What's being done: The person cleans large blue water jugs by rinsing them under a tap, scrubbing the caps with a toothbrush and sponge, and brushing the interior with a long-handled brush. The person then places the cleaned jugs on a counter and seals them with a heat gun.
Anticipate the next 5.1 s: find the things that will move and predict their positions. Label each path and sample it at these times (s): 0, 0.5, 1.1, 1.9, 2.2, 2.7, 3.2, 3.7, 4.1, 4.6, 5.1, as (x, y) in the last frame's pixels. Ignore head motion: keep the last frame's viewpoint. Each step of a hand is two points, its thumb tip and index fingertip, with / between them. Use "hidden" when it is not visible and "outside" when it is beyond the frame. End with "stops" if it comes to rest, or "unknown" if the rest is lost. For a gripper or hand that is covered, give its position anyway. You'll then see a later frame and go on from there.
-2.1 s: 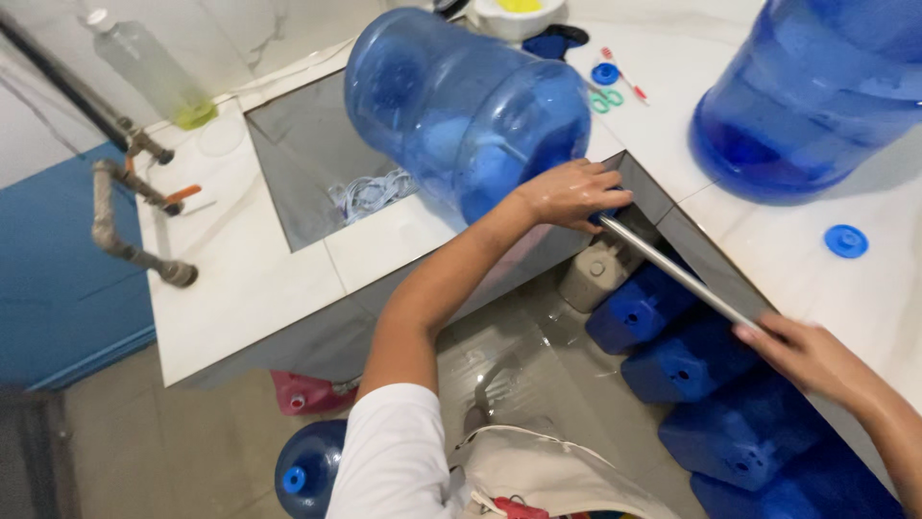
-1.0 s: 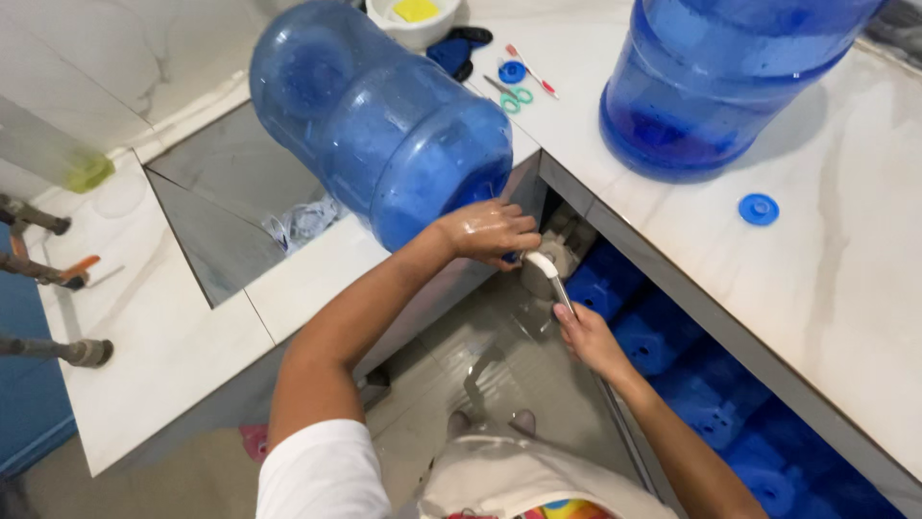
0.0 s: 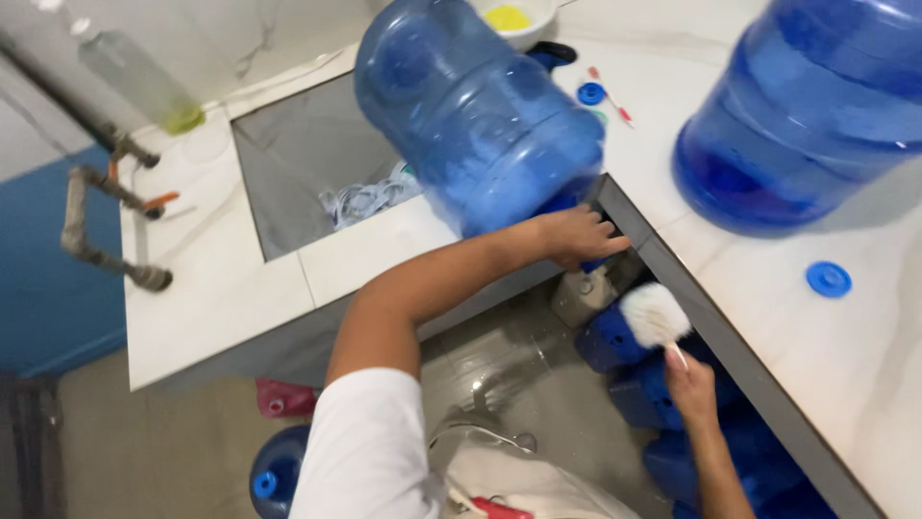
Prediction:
light blue water jug: (483, 123) (426, 106) (277, 70) (471, 127) (473, 146) (451, 161) (449, 162) (449, 162) (449, 162) (454, 161) (404, 140)
long-handled bottle brush: (689, 396) (572, 269) (482, 98) (357, 58) stops
orange valve lever: (161, 200) (161, 200) (161, 200) (161, 200) (161, 200) (161, 200) (170, 220) (123, 217) stops
left hand: (572, 278)/(621, 248) (534, 130)/(540, 62) (238, 47)/(204, 28) (417, 164)/(441, 166) (421, 174)/(445, 175) (387, 194)/(397, 202) (161, 230)/(181, 213) (133, 166)/(142, 157) (396, 53)/(403, 53) (407, 50)/(411, 53) (282, 129)/(286, 120)
right hand: (666, 345)/(664, 371) (612, 237)/(601, 247) (481, 164)/(489, 162) (511, 62)/(538, 75) (506, 92)/(539, 104) (495, 133)/(526, 148) (409, 71)/(405, 79) (375, 52)/(370, 62) (387, 37)/(380, 43) (448, 115)/(479, 113) (372, 110)/(369, 94)

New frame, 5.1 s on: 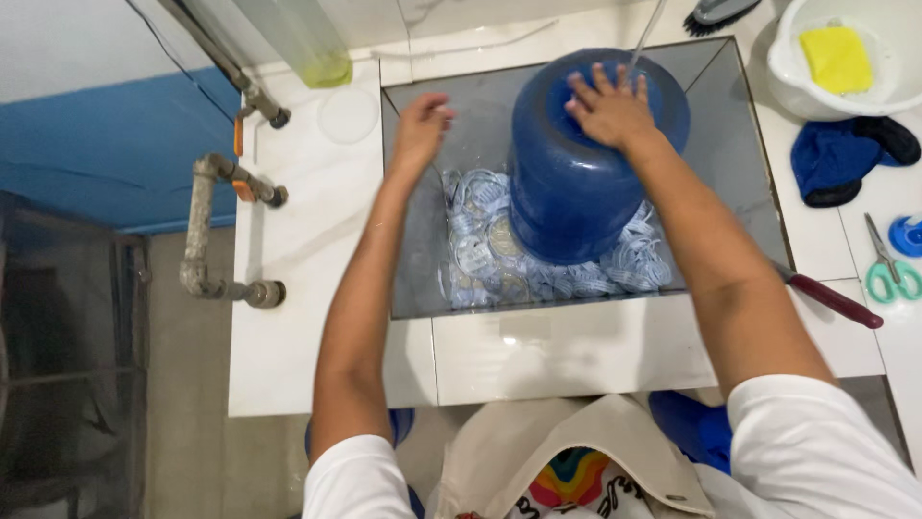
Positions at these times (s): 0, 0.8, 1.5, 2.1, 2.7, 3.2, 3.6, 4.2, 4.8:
light blue water jug: (594, 156) (600, 172) (625, 185) (601, 199) (587, 172) (622, 179) (606, 162) (611, 176) (588, 161)
orange valve lever: (244, 189) (232, 175) stops
left hand: (447, 103)/(454, 88) (283, 177)/(227, 163) (283, 178)/(235, 162) (285, 178)/(229, 163) (282, 178)/(223, 163) stops
right hand: (569, 104)/(570, 73) (598, 165)/(593, 127) (632, 195)/(637, 157) (616, 220)/(611, 192) (568, 185)/(581, 148) (603, 195)/(632, 154) (568, 153)/(605, 113) (554, 176)/(614, 138) (536, 156)/(584, 121)

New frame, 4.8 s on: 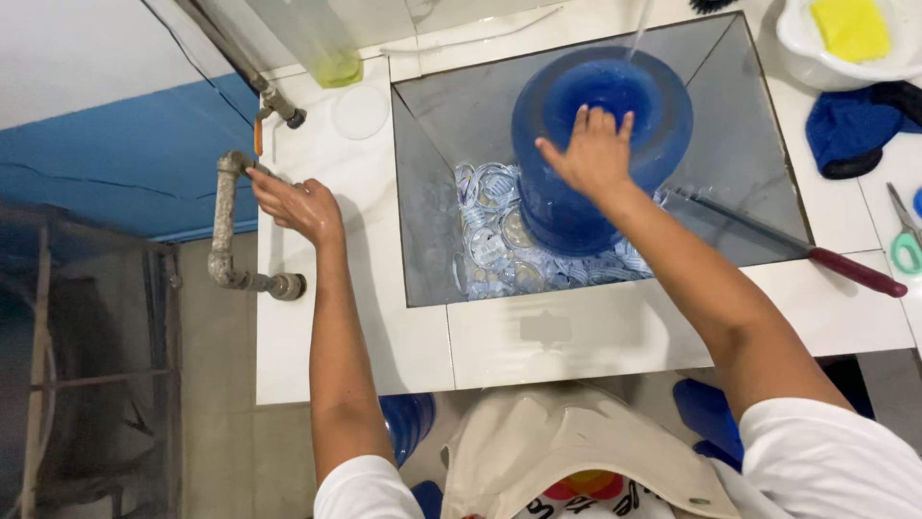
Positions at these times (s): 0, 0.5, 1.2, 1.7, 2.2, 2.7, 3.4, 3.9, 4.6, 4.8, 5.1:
light blue water jug: (598, 148) (596, 162) (710, 31) outside outside outside (616, 39) (601, 51) (793, 78) (884, 168) outside
orange valve lever: (255, 172) (308, 196) (308, 196) (308, 196) (308, 196) (308, 196) (308, 196) (308, 196) (308, 196) hidden hidden
left hand: (304, 183)/(241, 168) (436, 163)/(408, 154) (482, 61)/(512, 74) (493, 126)/(509, 128) (455, 74)/(496, 44) (546, 53)/(599, 38) (518, 108)/(572, 101) (566, 119)/(622, 116) (631, 100)/(678, 119) (679, 109)/(726, 130) outside
right hand: (545, 145)/(592, 108) (653, 120)/(676, 111) (858, 32)/(784, 46) (667, 38)/(619, 47) outside outside (722, 45)/(671, 35) (834, 31)/(761, 7) outside outside outside

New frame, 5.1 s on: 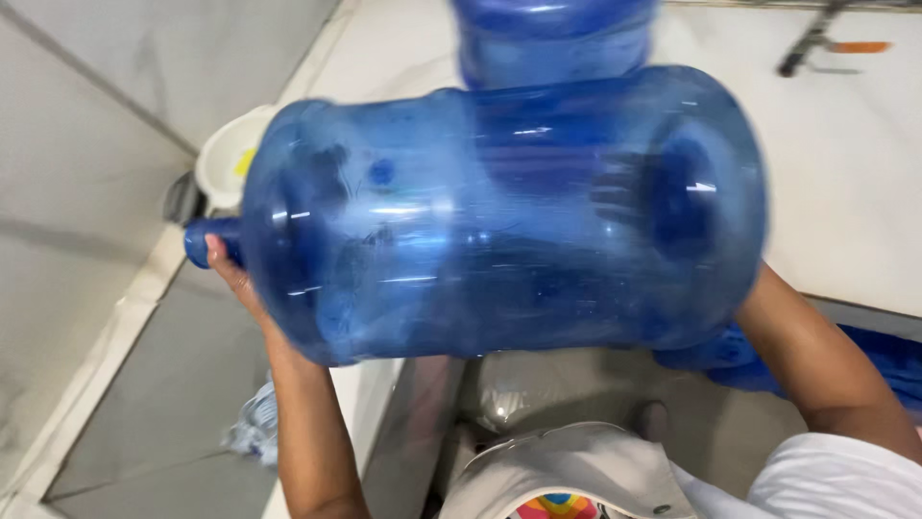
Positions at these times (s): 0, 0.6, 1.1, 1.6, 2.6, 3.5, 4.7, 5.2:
light blue water jug: (497, 216) outside outside outside outside outside (769, 147) (769, 147)
blue jug cap: (382, 173) (382, 173) (382, 173) (382, 173) (382, 173) (382, 173) (384, 176) (487, 213)
blue jug cap: (661, 171) (661, 171) (661, 171) (661, 171) (661, 171) hidden hidden (635, 188)
left hand: (214, 229)/(274, 203) outside outside outside outside outside (367, 173)/(359, 169) (475, 207)/(473, 203)
right hand: (649, 157)/(603, 169) outside outside outside outside outside (610, 201)/(619, 186) (633, 195)/(634, 168)

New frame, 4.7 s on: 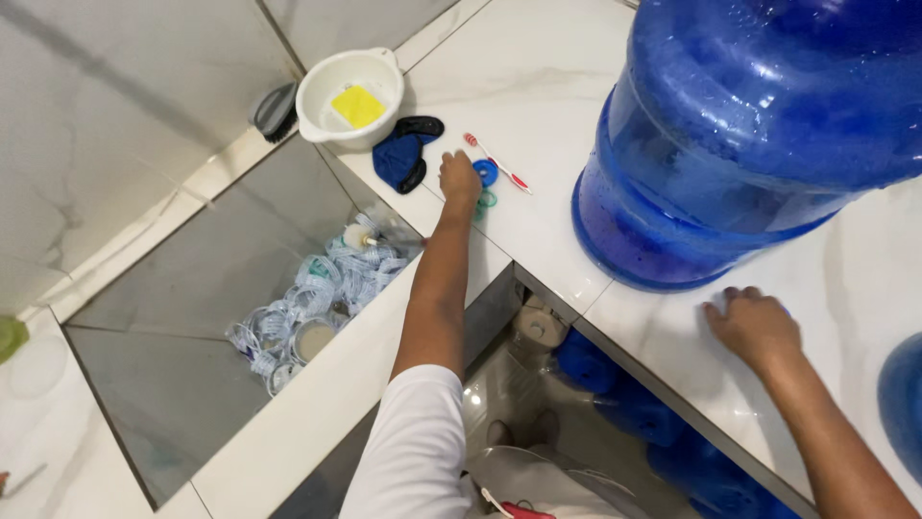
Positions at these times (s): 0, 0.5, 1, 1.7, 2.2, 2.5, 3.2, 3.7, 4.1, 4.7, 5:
blue jug cap: (484, 173) (571, 267) (724, 295) stops
blue jug cap: hidden (747, 307) (554, 250) (204, 181) (223, 177) (240, 163) (255, 196) (221, 194) (241, 184) (238, 174) (227, 199)
left hand: (468, 158)/(463, 150) (561, 248)/(561, 243) (535, 235)/(538, 226) (205, 183)/(213, 192) (231, 176)/(235, 165) (238, 165)/(246, 168) (248, 174)/(245, 182) (227, 191)/(217, 179) (241, 175)/(245, 166) (251, 174)/(242, 167) (224, 183)/(230, 179)
right hand: (709, 310)/(726, 297) (738, 318)/(755, 288) (553, 247)/(546, 235) (192, 186)/(197, 170) (218, 186)/(210, 166) (238, 170)/(235, 150) (236, 178)/(244, 180) (218, 182)/(231, 185) (241, 174)/(246, 176) (254, 189)/(248, 193) (230, 188)/(234, 184)

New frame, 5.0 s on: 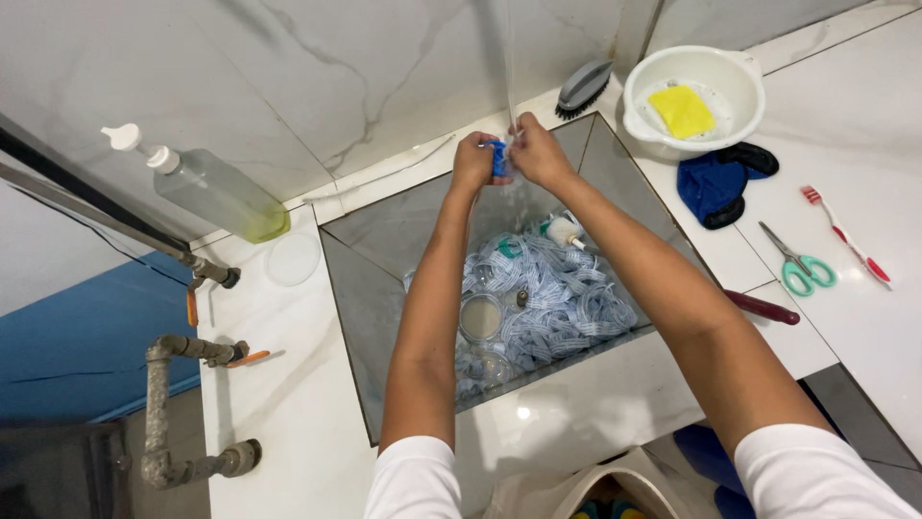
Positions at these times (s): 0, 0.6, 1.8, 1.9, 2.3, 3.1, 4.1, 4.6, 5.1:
blue jug cap: (497, 157) (523, 165) outside outside hidden hidden outside stops
left hand: (497, 139)/(502, 136) (535, 154)/(533, 149) outside outside outside outside outside outside outside
right hand: (507, 148)/(512, 144) (518, 165)/(519, 159) outside outside outside outside outside outside outside

